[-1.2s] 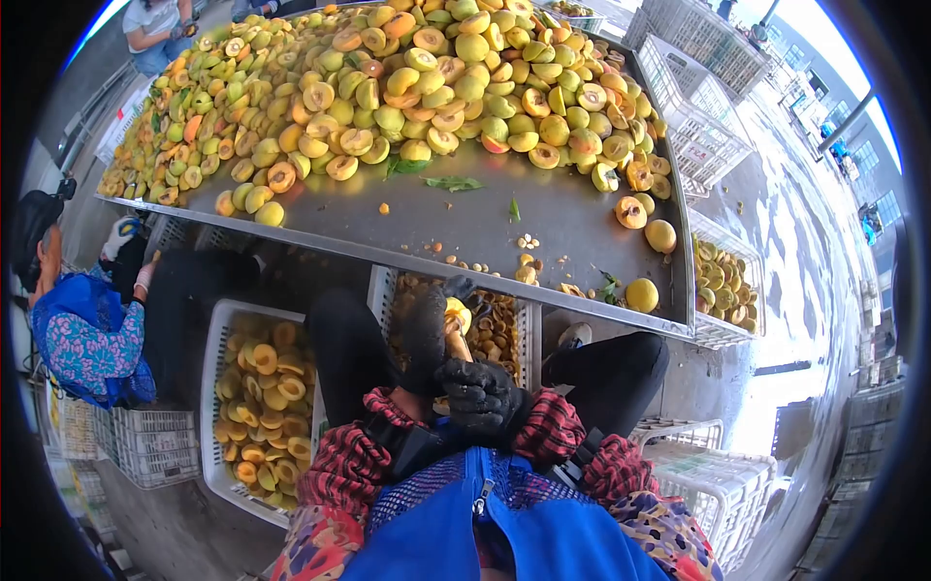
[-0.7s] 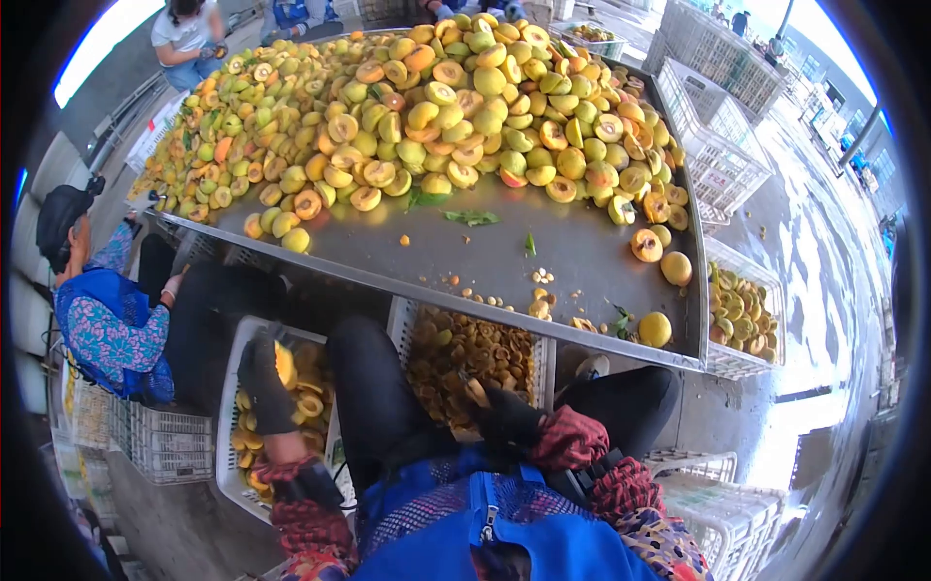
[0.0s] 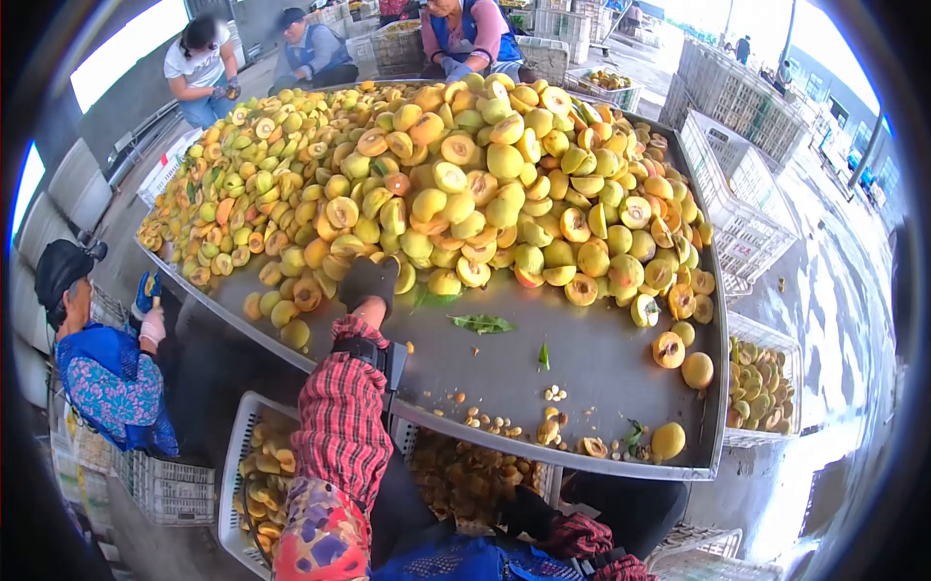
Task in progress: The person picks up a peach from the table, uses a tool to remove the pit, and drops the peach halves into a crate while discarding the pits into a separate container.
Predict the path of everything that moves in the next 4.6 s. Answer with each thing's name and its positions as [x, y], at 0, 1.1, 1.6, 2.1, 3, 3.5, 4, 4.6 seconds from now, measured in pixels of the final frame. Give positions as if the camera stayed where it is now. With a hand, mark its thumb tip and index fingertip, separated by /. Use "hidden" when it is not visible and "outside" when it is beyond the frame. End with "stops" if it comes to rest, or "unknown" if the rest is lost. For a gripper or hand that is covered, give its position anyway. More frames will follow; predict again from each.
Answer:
yellow peach half: hidden [497, 473] [472, 490] [442, 504] [446, 498] [451, 498] [453, 504] [443, 519]
wooden-handled pitting tool: hidden [527, 466] [507, 482] [481, 512] [466, 498] [466, 502] [470, 516] [470, 515]
left hand: [393, 261]/[367, 266] [488, 448]/[503, 435] [457, 467]/[468, 445] [441, 472]/[462, 445] [432, 463]/[458, 458] [453, 483]/[460, 472] [455, 491]/[465, 474] [469, 513]/[478, 495]
right hand: [505, 491]/[498, 497] [506, 492]/[510, 470] [491, 506]/[485, 480] [477, 532]/[477, 518] [463, 525]/[471, 502] [460, 527]/[473, 508] [465, 524]/[458, 525] [462, 538]/[463, 525]

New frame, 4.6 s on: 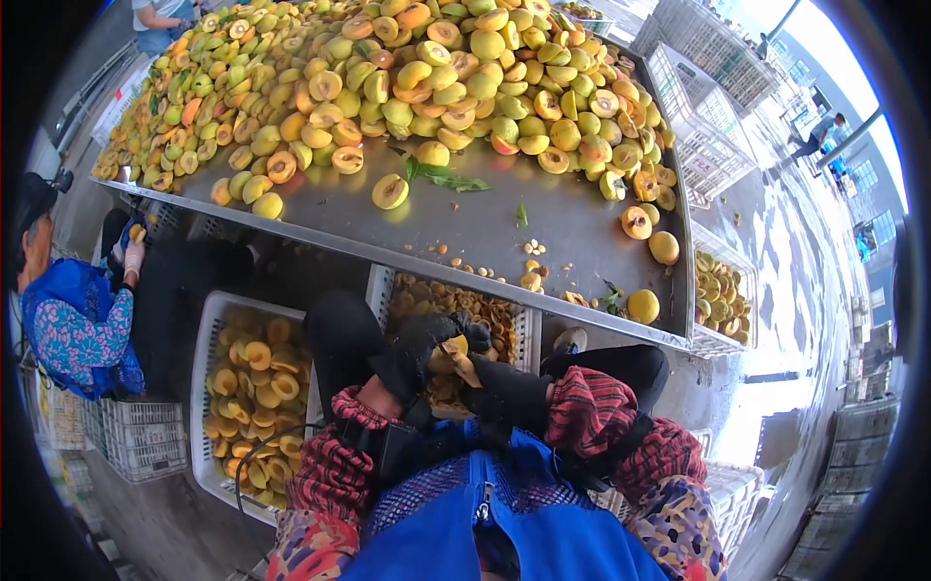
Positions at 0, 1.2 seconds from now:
left hand: [470, 354]/[476, 335] [444, 317]/[462, 314]

